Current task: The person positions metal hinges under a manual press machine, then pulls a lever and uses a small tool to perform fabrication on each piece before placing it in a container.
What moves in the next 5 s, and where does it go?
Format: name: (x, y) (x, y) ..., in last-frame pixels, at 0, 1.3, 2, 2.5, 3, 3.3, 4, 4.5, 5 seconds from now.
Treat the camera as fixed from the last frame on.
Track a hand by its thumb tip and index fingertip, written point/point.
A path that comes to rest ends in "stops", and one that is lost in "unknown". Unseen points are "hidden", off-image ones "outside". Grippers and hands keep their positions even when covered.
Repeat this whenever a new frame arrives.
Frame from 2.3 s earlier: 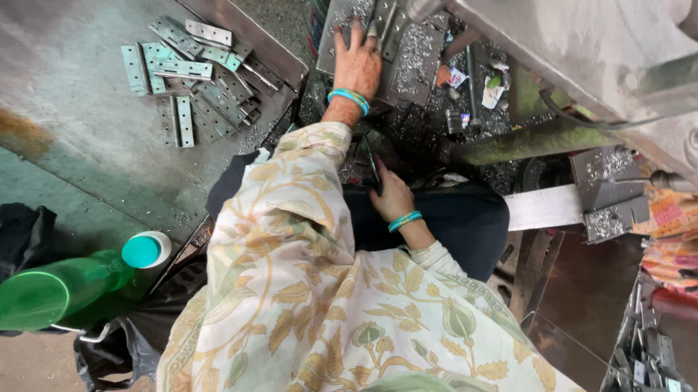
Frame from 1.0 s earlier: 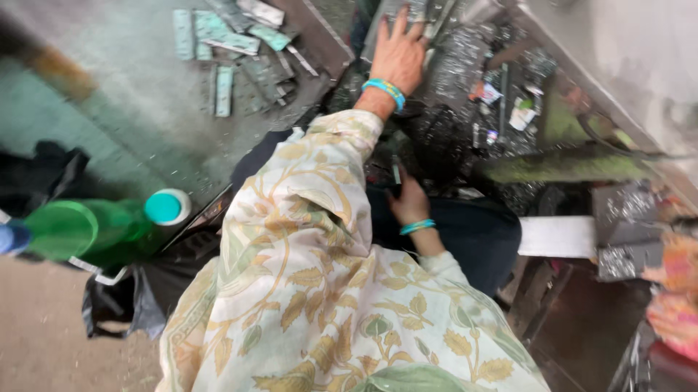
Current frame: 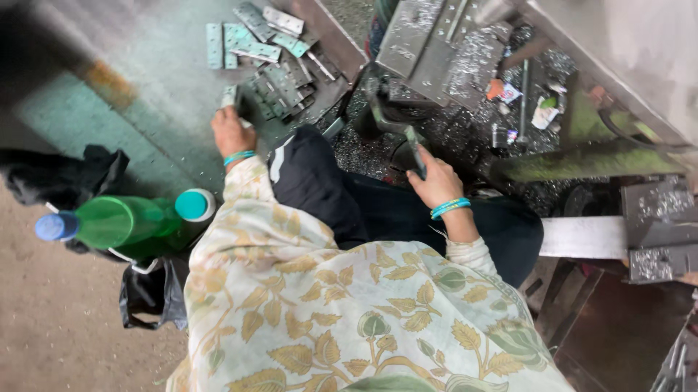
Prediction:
bent metal press lever with dark grip: (401, 131) (416, 149) (409, 151) (409, 150) (414, 144) (408, 161) (415, 138) (420, 151) (420, 151)
steel butt hinge: (232, 100) (438, 47) (446, 33) (443, 28) (452, 22) (457, 16) (427, 64) (442, 72) (435, 68)
left hand: (241, 124)/(230, 107) (426, 91)/(429, 82) (426, 68)/(426, 56) (425, 56)/(429, 45) (434, 61)/(432, 49) (437, 56)/(439, 36) (409, 96)/(412, 79) (422, 83)/(426, 71) (418, 71)/(422, 47)
right hand: (409, 173)/(418, 143) (408, 182)/(419, 149) (402, 190)/(414, 158) (405, 188)/(414, 160) (411, 180)/(418, 161) (397, 196)/(400, 182) (409, 171)/(414, 153) (445, 132)/(463, 110) (438, 108)/(441, 88)

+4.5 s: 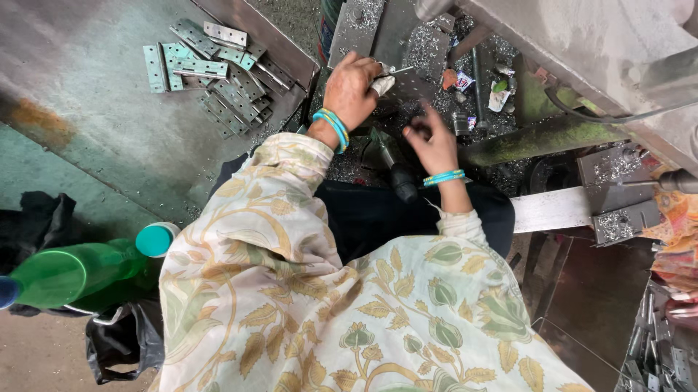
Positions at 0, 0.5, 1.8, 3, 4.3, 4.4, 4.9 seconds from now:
bent metal press lever with dark grip: (384, 150) (384, 150) (381, 155) (380, 153) (368, 135) (368, 133) (360, 127)
steel butt hinge: (395, 74) (389, 72) (391, 50) (398, 36) (405, 11) stops
left hand: (377, 87)/(379, 74) (372, 74)/(374, 51) (378, 80)/(376, 71) (381, 67)/(379, 59) (339, 49)/(331, 34) (287, 62)/(277, 45) (243, 118)/(220, 98)
right hand: (407, 131)/(420, 108) (397, 108)/(397, 89) (380, 188)/(389, 153) (382, 189)/(387, 155) (385, 176)/(387, 150) (384, 172)/(387, 146) (380, 168)/(382, 141)

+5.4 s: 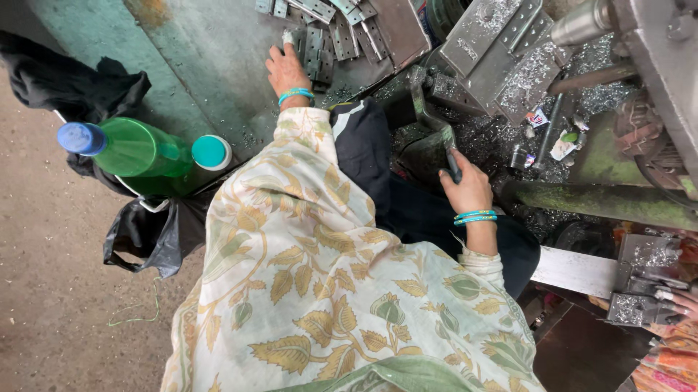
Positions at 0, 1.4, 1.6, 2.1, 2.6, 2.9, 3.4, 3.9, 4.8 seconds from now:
bent metal press lever with dark grip: (441, 126) (441, 144) (441, 146) (432, 152) (443, 150) (445, 157) (450, 152) (442, 163) (431, 169)
steel butt hinge: (525, 28) (525, 28) (525, 28) (518, 33) (513, 43) hidden hidden hidden hidden
steel butt hinge: (305, 48) (487, 65) (485, 66) (483, 60) (492, 60) (501, 61) (499, 59) (504, 62) (512, 52)
left hand: (292, 68)/(287, 46) (490, 110)/(505, 93) (477, 116)/(492, 102) (476, 104)/(469, 86) (474, 98)/(474, 85) (475, 96)/(477, 81) (475, 95)/(474, 80) (475, 96)/(477, 82) (477, 87)/(480, 74)
right hand: (441, 172)/(452, 148) (436, 175)/(449, 152) (434, 175)/(446, 152) (433, 182)/(448, 156) (431, 184)/(454, 151) (427, 193)/(450, 161) (434, 186)/(454, 155) (424, 197)/(450, 164) (411, 198)/(435, 169)

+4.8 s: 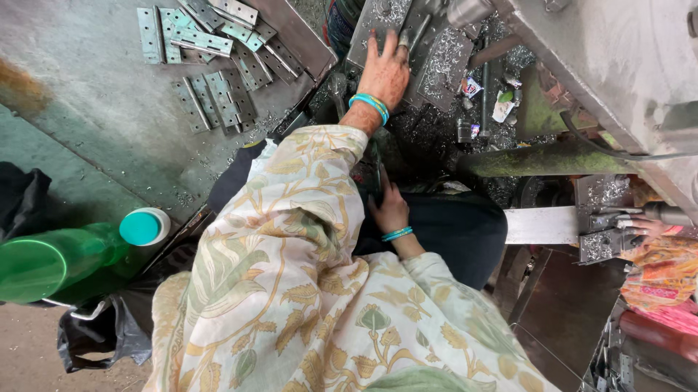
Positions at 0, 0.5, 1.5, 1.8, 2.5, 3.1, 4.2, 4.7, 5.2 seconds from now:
bent metal press lever with dark grip: (378, 167) (383, 159) (381, 157) (383, 147) (388, 151) (385, 161) (379, 158) (376, 163) (374, 165)
steel butt hinge: (418, 35) (416, 31) (418, 23) (398, 57) (399, 85) (439, 89) (399, 55) stops
left hand: (398, 74)/(398, 61) (401, 58)/(400, 47) (400, 58)/(398, 45) (382, 95)/(379, 87) (388, 93)/(393, 79) (405, 71)/(407, 60) (387, 84)/(385, 70) stops
right hand: (370, 197)/(384, 163) (378, 194)/(389, 161) (375, 191)/(385, 158) (379, 180)/(388, 146) (385, 169)/(396, 140) (457, 102)/(468, 100) (374, 195)/(390, 157) (370, 192)/(384, 161) (371, 192)/(384, 160)

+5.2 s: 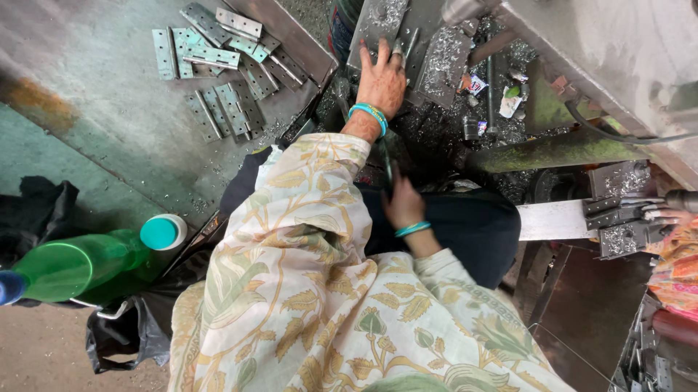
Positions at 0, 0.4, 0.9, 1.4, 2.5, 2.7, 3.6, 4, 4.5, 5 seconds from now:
bent metal press lever with dark grip: (387, 163) (399, 147) (397, 151) (395, 157) (367, 132) (368, 130) (393, 132) (392, 142) (382, 151) (391, 148)
steel butt hinge: (409, 49) (415, 38) (420, 29) (421, 21) (421, 12) stops
steel butt hinge: (208, 114) (208, 114) (208, 114) (208, 114) (201, 111) (202, 107) (301, 28) (402, 63) (401, 50) (403, 50)
left hand: (397, 82)/(395, 64) (402, 76)/(400, 62) (403, 62)/(401, 52) (404, 65)/(404, 49) (213, 122)/(194, 107) (215, 125)/(188, 109) (304, 48)/(289, 8) (393, 91)/(389, 74) (392, 80)/(388, 65) (393, 89)/(388, 72)
right hand: (386, 190)/(397, 158) (399, 179)/(407, 149) (395, 186)/(405, 153) (389, 190)/(398, 154) (388, 174)/(394, 148) (389, 172)/(393, 146) (395, 172)/(402, 143) (388, 178)/(397, 146) (381, 190)/(394, 154) (387, 179)/(399, 144)

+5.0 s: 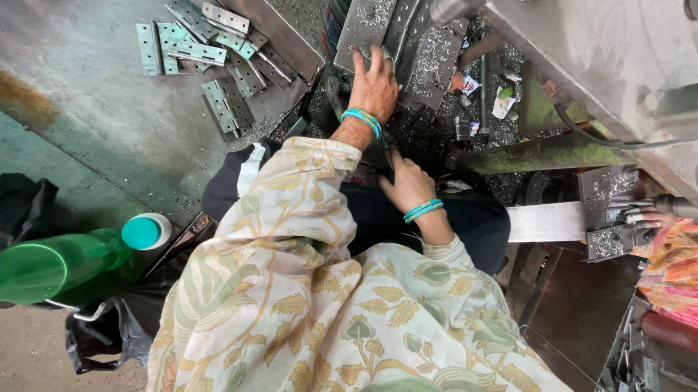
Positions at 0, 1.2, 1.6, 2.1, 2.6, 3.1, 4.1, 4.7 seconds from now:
bent metal press lever with dark grip: (385, 150) (384, 150) (379, 157) (377, 170) (381, 149) (380, 147) (392, 159) (375, 164)
steel butt hinge: (398, 52) (406, 29) (404, 23) (414, 24) (395, 59) (392, 71) (398, 63) (401, 50)
left hand: (388, 91)/(384, 73) (393, 60)/(391, 49) (393, 63)/(394, 40) (401, 55)/(398, 34) (379, 96)/(376, 87) (382, 90)/(383, 77) (394, 96)/(385, 75) (384, 85)/(384, 69)
right hand: (381, 181)/(394, 146) (382, 187)/(391, 153) (375, 194)/(385, 157) (373, 201)/(379, 171) (379, 182)/(387, 150) (380, 173)/(389, 142) (396, 127)/(403, 104) (369, 201)/(385, 165)

